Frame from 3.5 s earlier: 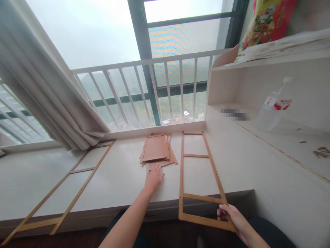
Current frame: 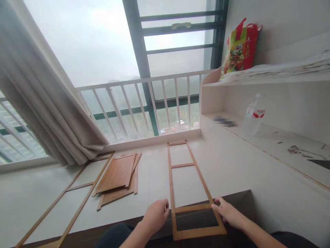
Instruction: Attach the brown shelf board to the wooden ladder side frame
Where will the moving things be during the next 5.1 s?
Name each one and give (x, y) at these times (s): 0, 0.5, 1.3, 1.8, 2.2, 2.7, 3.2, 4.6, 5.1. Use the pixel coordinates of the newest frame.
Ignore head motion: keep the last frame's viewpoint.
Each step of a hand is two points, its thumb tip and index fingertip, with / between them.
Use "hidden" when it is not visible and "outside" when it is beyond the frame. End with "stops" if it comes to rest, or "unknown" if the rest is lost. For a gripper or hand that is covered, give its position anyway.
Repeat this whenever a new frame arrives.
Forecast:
wooden ladder side frame: (187, 181) (187, 181) (197, 175) (195, 173) (197, 174) (199, 175) (201, 174) (200, 177) (200, 177)
left hand: (167, 209)/(168, 213) (175, 211)/(172, 221) (181, 197)/(177, 206) (176, 199)/(174, 206) (178, 204)/(178, 207) (182, 209)/(185, 207) (186, 215)/(190, 207) (131, 184)/(123, 182) (130, 185)/(121, 181)
right hand: (212, 205)/(213, 205) (210, 196)/(213, 197) (214, 193)/(218, 194) (213, 185)/(213, 192) (213, 186)/(216, 193) (220, 188)/(214, 186) (229, 191)/(211, 185) (219, 200)/(212, 208) (218, 199)/(212, 208)

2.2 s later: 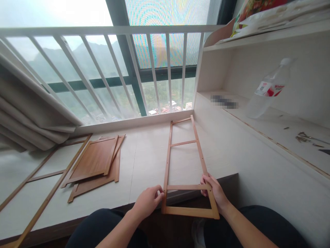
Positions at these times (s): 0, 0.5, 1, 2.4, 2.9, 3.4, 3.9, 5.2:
wooden ladder side frame: (186, 161) (188, 163) (192, 165) (189, 166) (189, 166) (188, 167) (189, 165) (208, 159)
brown shelf board: (94, 160) (94, 160) (94, 160) (94, 161) (90, 165) (79, 168) (50, 158) (153, 155)
left hand: (163, 193)/(162, 196) (167, 199)/(170, 195) (171, 206)/(176, 195) (109, 172)/(99, 170) (108, 173)/(97, 170) (91, 174)/(84, 173) (51, 186)/(45, 176) (131, 173)/(136, 166)
right hand: (202, 175)/(204, 182) (211, 179)/(204, 176) (224, 188)/(201, 177) (209, 191)/(199, 198) (207, 192)/(200, 199) (208, 193)/(200, 199) (208, 190)/(197, 197) (240, 176)/(228, 193)

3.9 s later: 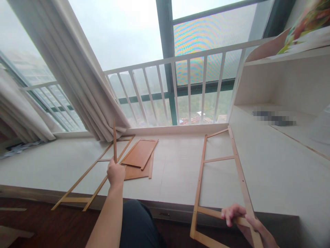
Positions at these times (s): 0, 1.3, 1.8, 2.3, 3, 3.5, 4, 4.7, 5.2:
wooden ladder side frame: (222, 179) (247, 177) (240, 165) (237, 166) (238, 161) (237, 161) (239, 161) (242, 163) (240, 161)
brown shelf board: (115, 146) (191, 161) (203, 178) (208, 183) (208, 174) (211, 176) (216, 174) (205, 172) (198, 172)
left hand: (117, 164)/(114, 157) (168, 169)/(170, 166) (170, 176)/(173, 176) (171, 172)/(175, 173) (179, 164)/(168, 163) (216, 181)/(211, 173) (235, 179)/(245, 169) (237, 177)/(248, 167) (239, 177)/(248, 166)
right hand: (245, 214)/(230, 217) (296, 207)/(276, 225) (262, 185)/(247, 198) (248, 172)/(232, 181) (245, 166)/(231, 177) (244, 165)/(228, 175) (243, 166)/(231, 171) (319, 170)/(307, 166) outside

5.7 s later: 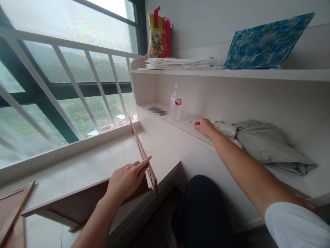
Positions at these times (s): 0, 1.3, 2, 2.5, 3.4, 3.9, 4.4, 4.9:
brown shelf board: (90, 203) (99, 196) (103, 193) (101, 194) (111, 188) (113, 186) (110, 190) (108, 192)
small metal screw: hidden hidden hidden (193, 121) (155, 161) stops
right hand: (195, 126)/(194, 126) (197, 128)/(195, 129) (197, 127)/(196, 127) (196, 123)/(193, 122) (157, 161)/(161, 161) (155, 162)/(159, 162) (154, 162)/(157, 162) (154, 162)/(156, 162)

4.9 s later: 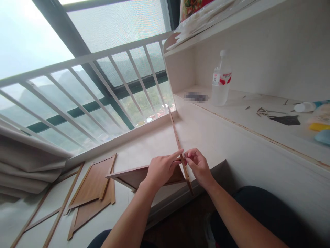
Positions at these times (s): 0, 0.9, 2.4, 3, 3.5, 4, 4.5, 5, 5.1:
left hand: (179, 161)/(183, 151) (190, 162)/(186, 145) (181, 161)/(185, 150) (183, 162)/(187, 149) stops

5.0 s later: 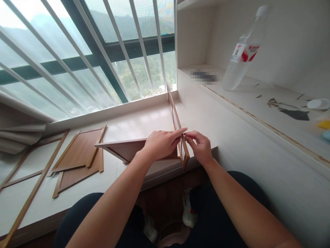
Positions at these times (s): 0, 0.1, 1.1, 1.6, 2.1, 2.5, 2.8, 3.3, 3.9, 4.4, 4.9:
brown shelf board: (137, 149) (136, 150) (136, 149) (136, 147) (134, 149) (134, 151) (133, 151) (133, 151) (132, 152) (132, 153) (129, 153)
left hand: (179, 140)/(186, 129) (178, 139)/(186, 129) (176, 138)/(182, 126) (185, 143)/(181, 124) (185, 143)/(181, 124) (183, 141)/(180, 124) stops
right hand: (186, 138)/(184, 136) (186, 137)/(184, 136) (183, 138)/(182, 138) (180, 139)/(178, 136) (174, 151)/(176, 146) (175, 148)/(173, 149) (177, 150)/(174, 146) (183, 137)/(179, 134) (181, 137)/(179, 136) (180, 135)/(178, 137) (190, 137)/(183, 139)

